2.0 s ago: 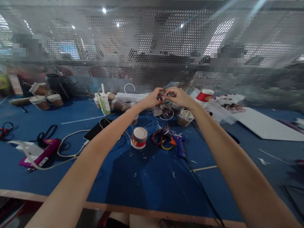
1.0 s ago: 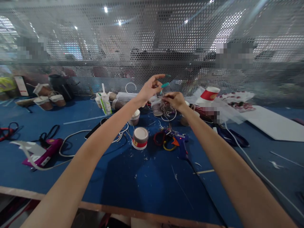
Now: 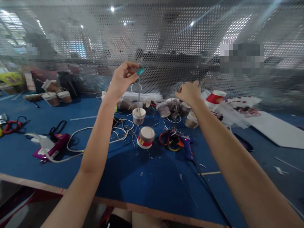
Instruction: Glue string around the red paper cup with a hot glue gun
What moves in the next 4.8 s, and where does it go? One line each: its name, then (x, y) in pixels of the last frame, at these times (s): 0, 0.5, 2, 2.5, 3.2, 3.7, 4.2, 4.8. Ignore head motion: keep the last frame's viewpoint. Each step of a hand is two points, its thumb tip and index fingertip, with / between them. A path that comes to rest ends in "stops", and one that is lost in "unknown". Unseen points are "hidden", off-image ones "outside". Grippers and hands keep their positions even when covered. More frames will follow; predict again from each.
red paper cup partly wrapped in string: (146, 137) (146, 137) (146, 137) (146, 137) (146, 137) (146, 137) (147, 137) (152, 144)
blue hot glue gun: (186, 144) (186, 144) (186, 144) (186, 144) (186, 144) (186, 144) (185, 143) (185, 137)
thin piece of grey-brown string: (139, 101) (149, 113) (150, 113) (143, 121) (131, 133) (131, 134) hidden hidden
left hand: (142, 69)/(138, 67) (151, 93)/(154, 90) (146, 103)/(146, 105) (134, 103)/(134, 105) (129, 126)/(127, 129) (135, 117)/(134, 115) (147, 148)/(137, 123) (155, 157)/(149, 135)
right hand: (172, 94)/(174, 94) (173, 83)/(173, 92) unknown

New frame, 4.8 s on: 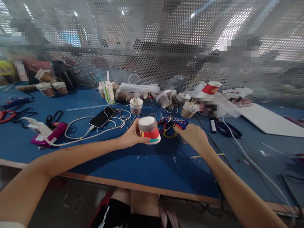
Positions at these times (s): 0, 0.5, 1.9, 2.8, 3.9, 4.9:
red paper cup partly wrapped in string: (149, 130) (146, 130) (143, 127) (153, 146) (157, 147) (144, 128)
blue hot glue gun: (181, 125) (186, 118) (177, 123) (185, 124) (182, 130) (182, 130)
left hand: (152, 141)/(147, 122) (149, 138)/(149, 128) (149, 135)/(146, 124) (152, 162)/(153, 134) (151, 166)/(155, 135) (149, 139)/(140, 118)
right hand: (175, 126)/(179, 133) (172, 121)/(181, 122) (169, 128)/(177, 131) (182, 126)/(190, 133) (140, 111)/(141, 114) (217, 86)/(218, 97)

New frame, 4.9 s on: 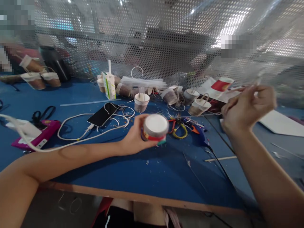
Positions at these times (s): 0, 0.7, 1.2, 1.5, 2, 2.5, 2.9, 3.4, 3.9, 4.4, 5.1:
thin piece of grey-brown string: hidden (201, 132) (178, 148) (170, 157) (172, 146) (172, 144) (172, 139) stops
left hand: (161, 141)/(149, 116) (153, 141)/(152, 114) (159, 162)/(158, 140) (161, 153)/(157, 150) (168, 164)/(159, 142) (161, 150)/(158, 143) (156, 146)/(161, 119) (153, 141)/(164, 123) stops
right hand: (252, 78)/(246, 93) (191, 113)/(184, 127) (171, 144)/(177, 152) (165, 158)/(173, 162) (166, 143)/(174, 157) (166, 143)/(169, 150) (167, 136)/(165, 142) (164, 135)/(162, 141) (163, 134)/(162, 141) (164, 135)/(164, 139) (164, 133)/(163, 137)

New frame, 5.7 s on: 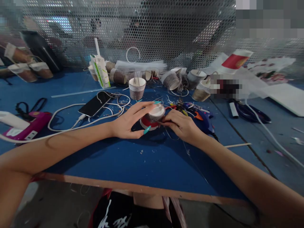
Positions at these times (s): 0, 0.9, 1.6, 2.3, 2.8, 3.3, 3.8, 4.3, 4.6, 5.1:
red paper cup partly wrapped in string: (153, 117) (154, 117) (154, 117) (155, 118) (152, 116) (153, 116) (150, 109) (149, 104) (148, 111) (148, 106)
thin piece of grey-brown string: (162, 125) (164, 128) (166, 129) (170, 134) hidden hidden hidden hidden hidden hidden
left hand: (145, 133)/(158, 106) (142, 132)/(158, 105) (150, 130)/(160, 108) (135, 120)/(159, 109) (127, 90)/(144, 93) (143, 110)/(135, 84) (151, 119)/(143, 103) (147, 109)/(148, 104) (152, 114)/(154, 108) (146, 107)/(141, 105)
right hand: (164, 121)/(162, 124) (158, 123)/(165, 122) (158, 122)/(164, 122) (172, 121)/(166, 113) (172, 121)/(161, 111) (178, 120)/(160, 109) (218, 91)/(169, 91) (212, 90)/(173, 89) (209, 96)/(167, 91) (175, 123)/(170, 91)

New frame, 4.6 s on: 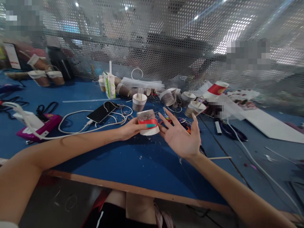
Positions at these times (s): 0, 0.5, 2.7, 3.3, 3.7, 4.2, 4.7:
blue hot glue gun: (199, 141) (199, 141) (197, 124) (188, 118) (183, 119) stops
left hand: (151, 125)/(153, 120) (146, 119)/(141, 116) (146, 124)/(155, 127) (148, 124)/(150, 118) stops
right hand: (194, 116)/(164, 108) (169, 133)/(166, 108) (187, 120)/(198, 126) (170, 122)/(188, 124) (169, 124)/(183, 125) (171, 125)/(181, 125) (172, 125)/(183, 126)

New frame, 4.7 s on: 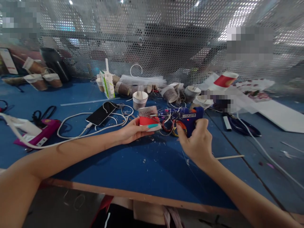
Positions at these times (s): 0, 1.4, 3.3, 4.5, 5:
blue hot glue gun: (190, 118) (193, 117) hidden (202, 129) (202, 129)
left hand: (151, 127)/(152, 118) (150, 127)/(151, 117) (148, 119)/(152, 119) (144, 124)/(159, 129) (149, 129)/(156, 127)
right hand: (177, 125)/(188, 125) (180, 123)/(193, 125) (186, 125)/(186, 118) (189, 123)/(182, 133) (193, 121)/(189, 127)

